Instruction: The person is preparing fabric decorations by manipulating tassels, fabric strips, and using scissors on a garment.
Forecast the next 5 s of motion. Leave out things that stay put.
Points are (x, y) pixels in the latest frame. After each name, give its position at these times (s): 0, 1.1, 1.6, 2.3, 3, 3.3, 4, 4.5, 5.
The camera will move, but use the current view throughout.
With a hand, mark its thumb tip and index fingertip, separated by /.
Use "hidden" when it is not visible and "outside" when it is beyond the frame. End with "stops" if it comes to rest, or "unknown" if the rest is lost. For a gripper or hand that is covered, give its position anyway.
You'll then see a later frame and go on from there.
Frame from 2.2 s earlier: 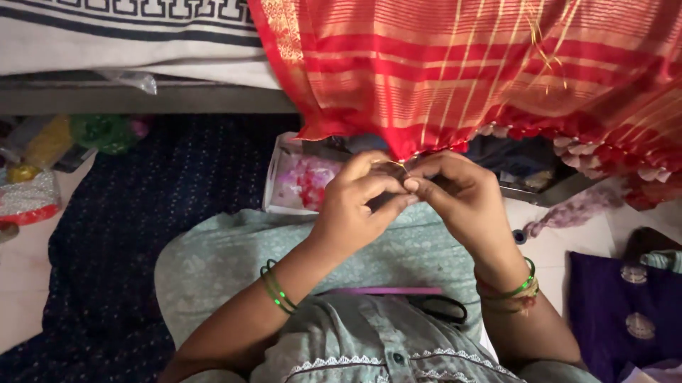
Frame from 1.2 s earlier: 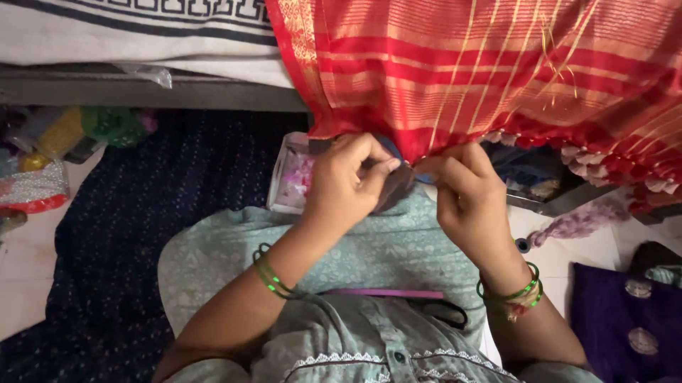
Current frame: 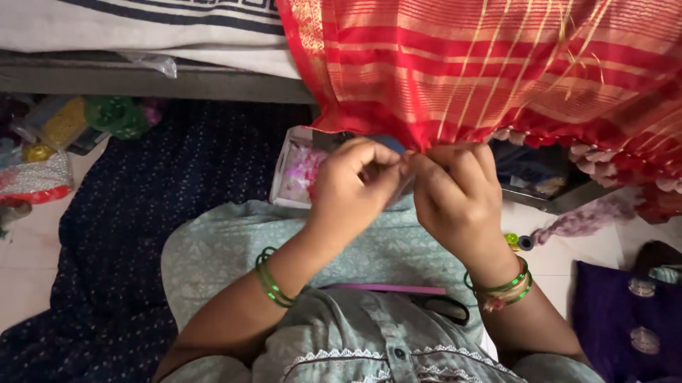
red and gold striped saree with tassels: (488, 70) (496, 76) (497, 77) (487, 69) (490, 63) (475, 72) (491, 60) (502, 59) (494, 58)
black-handled scissors: (422, 301) (422, 301) (422, 301) (423, 298) (479, 299) (463, 246) (438, 274) (430, 277) (491, 260)
dusty pink thread bundle: (401, 187) hidden (406, 191) (393, 189) hidden hidden (386, 192) (395, 166) (386, 183)
thin gold thread: (408, 155) (434, 176) (418, 174) (405, 149) (400, 149) (394, 159) hidden hidden hidden
left hand: (402, 167)/(400, 164) (426, 180)/(420, 176) (401, 154)/(399, 155) (400, 167)/(396, 169) (393, 156)/(389, 158) (384, 169)/(379, 172) (404, 146)/(408, 143) (388, 150)/(390, 124) (409, 145)/(417, 143)
right hand: (422, 165)/(413, 155) (450, 180)/(454, 175) (452, 181)/(462, 183) (444, 299)/(434, 286) (496, 355)/(485, 331) (493, 307)/(493, 295) (466, 310)/(462, 289) (462, 311)/(449, 291) (511, 300)/(504, 272)

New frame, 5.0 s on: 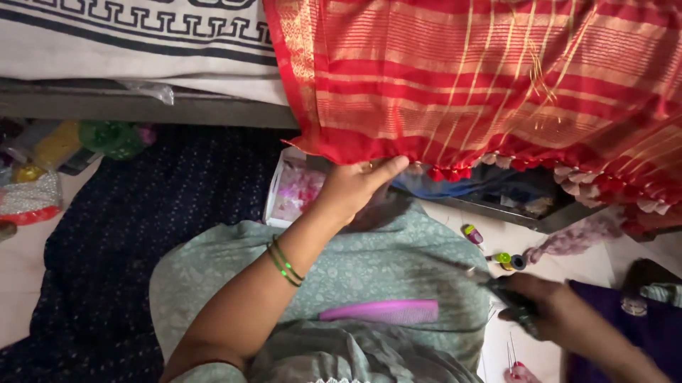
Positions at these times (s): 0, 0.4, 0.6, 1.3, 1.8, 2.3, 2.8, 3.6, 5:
red and gold striped saree with tassels: (474, 87) (463, 84) (456, 86) (442, 97) (442, 97) (442, 97) (442, 97) (478, 95) (481, 92)
black-handled scissors: (482, 279) (502, 219) (476, 206) (453, 209) (428, 313) (420, 316) (409, 319) stops
dusty pink thread bundle: (377, 202) (385, 199) (380, 201) (378, 206) (314, 272) (302, 284) (397, 190) hidden (454, 235)
left hand: (399, 165)/(407, 163) (392, 172)/(402, 172) (386, 176)/(396, 176) (381, 184)/(388, 188) (307, 313)/(313, 319) (269, 312)/(278, 317) (320, 215)/(320, 206) (410, 165)/(424, 175) (382, 251)/(374, 248)
right hand: (503, 318)/(496, 290) (514, 279)/(535, 244) (507, 259)/(520, 222) (495, 251)/(501, 224) (466, 329)/(448, 318) (333, 250)/(327, 247) (450, 187)/(454, 172) (565, 241)/(562, 235) (626, 218)/(604, 216)

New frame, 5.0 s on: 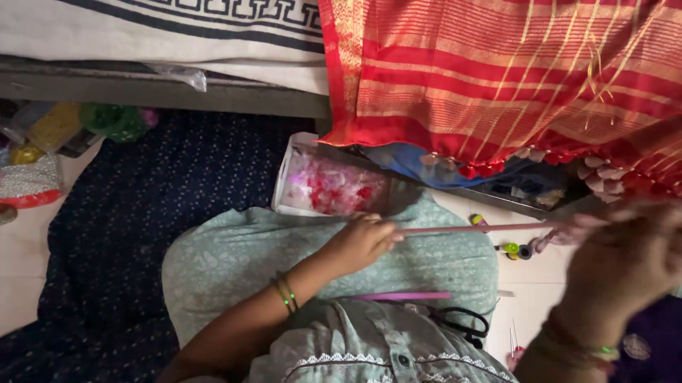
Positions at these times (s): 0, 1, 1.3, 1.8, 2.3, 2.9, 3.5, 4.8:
red and gold striped saree with tassels: (511, 80) (514, 80) (515, 78) (516, 74) (517, 79) (517, 81) (513, 81) (528, 69)
dusty pink thread bundle: (474, 229) (547, 244) (497, 232) (437, 205) (426, 210) (410, 211) hidden (424, 207)
left hand: (398, 242)/(389, 239) (433, 164)/(448, 172) (418, 154)/(420, 179) (413, 176)/(422, 172) (413, 185)/(418, 180) (412, 172)/(426, 196) (423, 181)/(433, 175) (428, 158)/(444, 175)
right hand: (662, 217)/(637, 214) (659, 225)/(616, 233) (522, 207)/(523, 199) (435, 180)/(438, 183) (446, 185)/(435, 184) (418, 188)/(417, 184) (441, 179)/(458, 159) (487, 147)/(497, 146)

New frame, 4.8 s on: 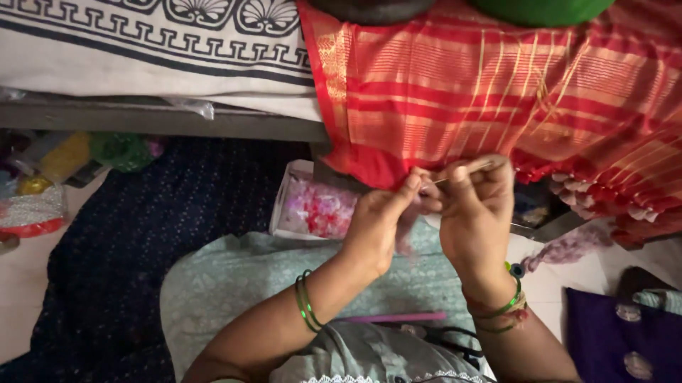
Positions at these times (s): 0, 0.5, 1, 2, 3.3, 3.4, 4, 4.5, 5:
pink plastic comb: (392, 317) (392, 317) (392, 317) (392, 317) (469, 200) (466, 219) (467, 199) (462, 214) (453, 238)
dusty pink thread bundle: (407, 226) (528, 165) (533, 229) (395, 220) (411, 232) (388, 234) (402, 223) (393, 197) (394, 204)
left hand: (410, 181)/(426, 196) (398, 182)/(405, 201) (404, 207)/(410, 199) (386, 207)/(384, 204) (411, 171)/(416, 169) (410, 173)/(417, 171) (406, 172)/(414, 172) stops

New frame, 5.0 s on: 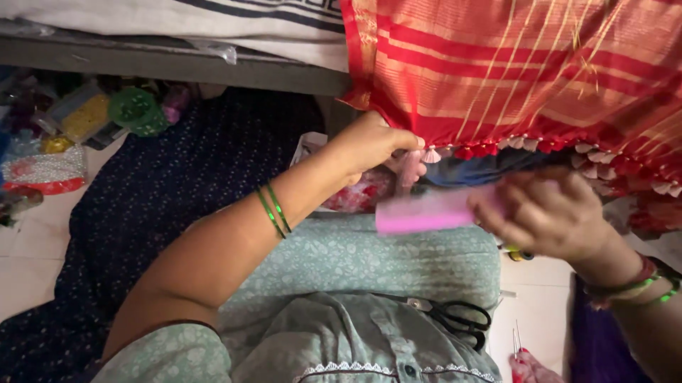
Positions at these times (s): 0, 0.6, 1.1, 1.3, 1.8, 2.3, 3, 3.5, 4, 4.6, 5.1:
pink plastic comb: (471, 206) (471, 179) (462, 191) (449, 236) (397, 265) (397, 265) (397, 265) (397, 265) (397, 268) (558, 194) (518, 198)
dusty pink thread bundle: (408, 174) (395, 194) (406, 172) (393, 184) (409, 171) (401, 187) (403, 180) (397, 186) (384, 184) (409, 179) (409, 181)
left hand: (419, 142)/(425, 141) (417, 142)/(422, 148) (417, 143)/(424, 147) (417, 144)/(427, 149) (409, 165)/(421, 176) (420, 147)/(419, 154) (411, 161)/(422, 162) (416, 146)/(418, 150) (419, 140)/(427, 144) (427, 144)/(433, 147) (424, 145)/(434, 143)
right hand: (485, 198)/(478, 188) (493, 182)/(472, 165) (478, 202)/(460, 182) (464, 226)/(448, 227) (447, 166)/(430, 164) (413, 164)/(410, 158) (443, 148)/(427, 156) (416, 162)/(412, 162) (399, 279)/(383, 264) (521, 177)/(538, 181) (515, 190)/(525, 194)

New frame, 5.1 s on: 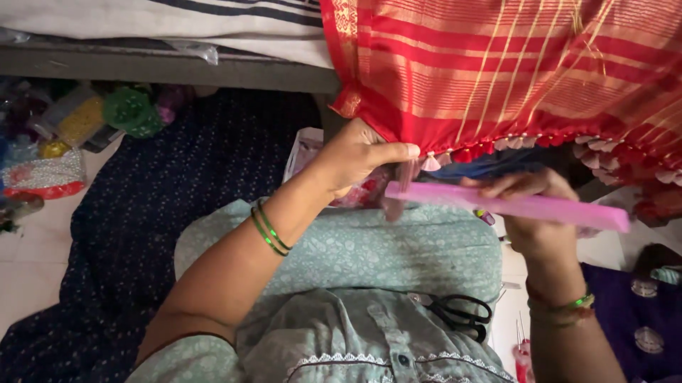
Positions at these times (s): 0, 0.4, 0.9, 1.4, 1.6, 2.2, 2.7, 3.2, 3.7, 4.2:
red and gold striped saree with tassels: (505, 66) (498, 67) (499, 67) (496, 68) (495, 69) (491, 74) (489, 79) (492, 76) (492, 78) (498, 69)
black-handled scissors: (430, 300) (430, 300) (430, 300) (425, 307) (449, 316) (517, 242) (528, 216) (528, 216) (524, 218) (443, 292)
pink plastic comb: (507, 204) (493, 183) (457, 228) (434, 268) stops
dusty pink thread bundle: (399, 189) (387, 182) (388, 186) (369, 191) (356, 201) (356, 194) (357, 195) (346, 201) (363, 198) (376, 193)
left hand: (412, 153)/(422, 150) (408, 148)/(417, 151) (406, 148)/(414, 153) (414, 143)/(419, 145) (413, 145)/(415, 150) (411, 160)/(411, 154) (411, 166)/(409, 162) (413, 162)/(411, 161) (413, 165)/(413, 162) (399, 147)/(406, 148)
right hand: (506, 194)/(517, 198) (479, 176)/(470, 161) (437, 239)/(421, 220) (445, 334)/(428, 307) (489, 347)/(468, 316) (550, 296)/(549, 272) (557, 267)/(555, 241) (556, 269)/(554, 238) (546, 269)/(546, 234) (476, 328)/(456, 296)

